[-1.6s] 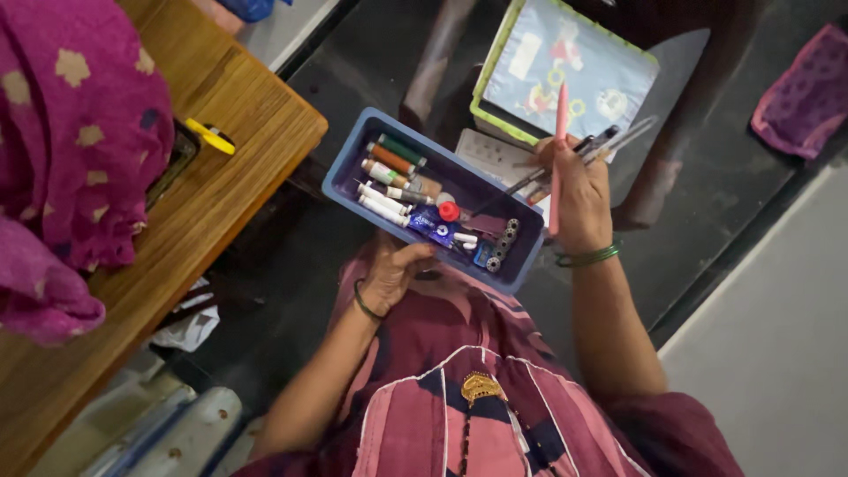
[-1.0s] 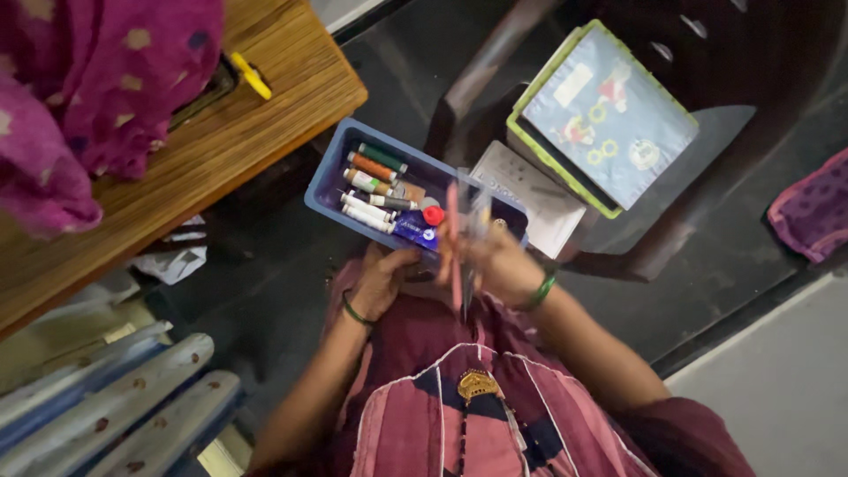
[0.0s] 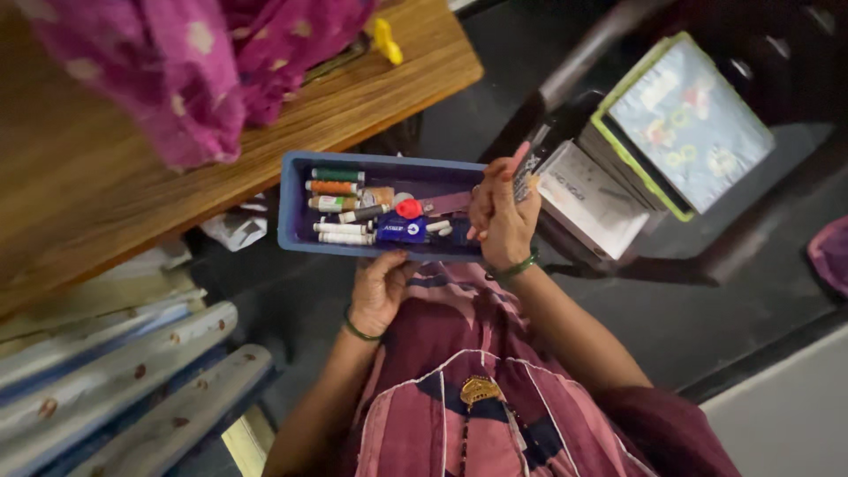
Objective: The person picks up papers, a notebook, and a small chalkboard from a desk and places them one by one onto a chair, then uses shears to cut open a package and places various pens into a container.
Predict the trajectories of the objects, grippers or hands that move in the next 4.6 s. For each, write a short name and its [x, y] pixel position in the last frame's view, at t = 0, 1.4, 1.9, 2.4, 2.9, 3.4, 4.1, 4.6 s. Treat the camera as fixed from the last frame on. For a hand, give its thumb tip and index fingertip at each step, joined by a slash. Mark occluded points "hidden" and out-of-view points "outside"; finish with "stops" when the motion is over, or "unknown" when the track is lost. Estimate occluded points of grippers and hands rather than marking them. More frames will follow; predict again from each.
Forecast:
blue rectangular plastic tray: [398, 207] outside outside [7, 185] stops
bunch of pens: [525, 164] [121, 153] [104, 135] [123, 123] [102, 139] [29, 121] [41, 197] outside
left hand: [403, 254]/[400, 235] [94, 228]/[90, 221] [48, 225]/[56, 216] [52, 236]/[73, 227] [27, 212]/[49, 200] outside [74, 211]/[106, 205] outside
right hand: [508, 171]/[491, 174] [112, 154]/[102, 148] [100, 128]/[105, 123] [124, 107]/[121, 104] [97, 139]/[89, 130] [15, 113]/[4, 102] outside [141, 163]/[132, 166]

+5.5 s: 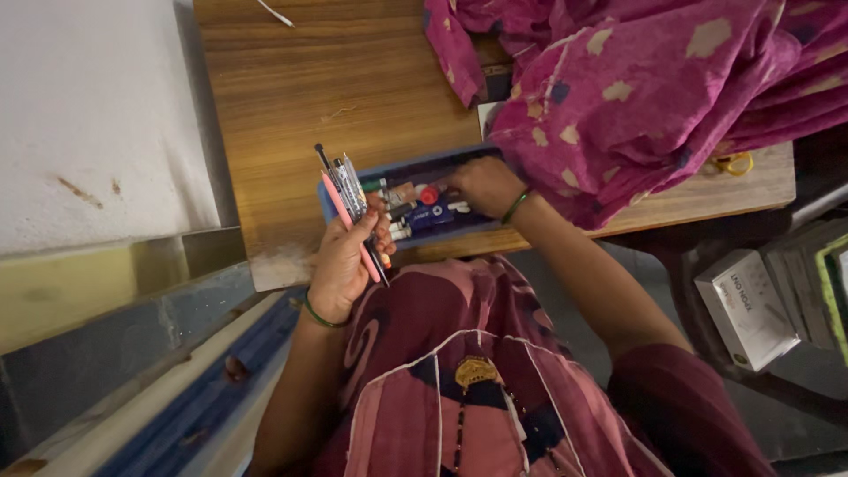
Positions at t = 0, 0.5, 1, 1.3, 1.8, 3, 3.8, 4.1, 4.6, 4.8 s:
bunch of pens: [351, 215] [366, 211] [408, 204] [406, 202] [379, 202] [325, 214] [380, 208] [342, 208] [338, 212] [372, 206]
small thin white stick: hidden [469, 171] [435, 199] [433, 196] [408, 205] [357, 214] [405, 223] [368, 218] [364, 219] [400, 220]
left hand: [373, 212]/[380, 205] [385, 207]/[393, 204] [423, 199]/[435, 197] [423, 192]/[431, 191] [399, 193]/[407, 187] [344, 202]/[349, 196] [397, 199]/[407, 197] [353, 198]/[366, 193] [350, 203]/[361, 191] [386, 199]/[399, 188]
right hand: [451, 198]/[443, 188] [473, 182]/[467, 178] [439, 211]/[433, 200] [433, 202]/[434, 182] [478, 194]/[481, 191] [467, 198]/[469, 190] [447, 199]/[440, 184] [481, 208]/[478, 194] [470, 193]/[461, 179] [461, 202]/[456, 184]

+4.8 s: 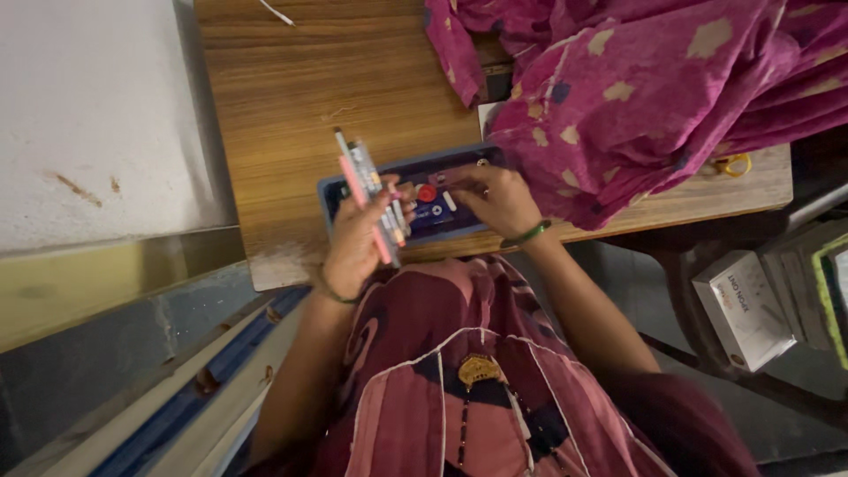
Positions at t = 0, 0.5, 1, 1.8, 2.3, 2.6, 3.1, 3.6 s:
blue rectangular plastic tray: [417, 199] [417, 199] [417, 199] [386, 209] [387, 202] stops
bunch of pens: [370, 199] [434, 153] [444, 166] [455, 176] stops
left hand: [383, 192]/[396, 181] [454, 165]/[457, 153] [453, 181]/[447, 167] [314, 221]/[296, 196] [321, 224]/[299, 193] [361, 219]/[356, 214] [329, 227]/[311, 214] [340, 230]/[310, 213]
right hand: [458, 195]/[454, 177] [463, 193]/[457, 155] [469, 189]/[463, 157] [477, 199]/[490, 167] [471, 200]/[474, 179] [472, 204]/[479, 182] [397, 238]/[394, 211] [370, 226]/[371, 195]

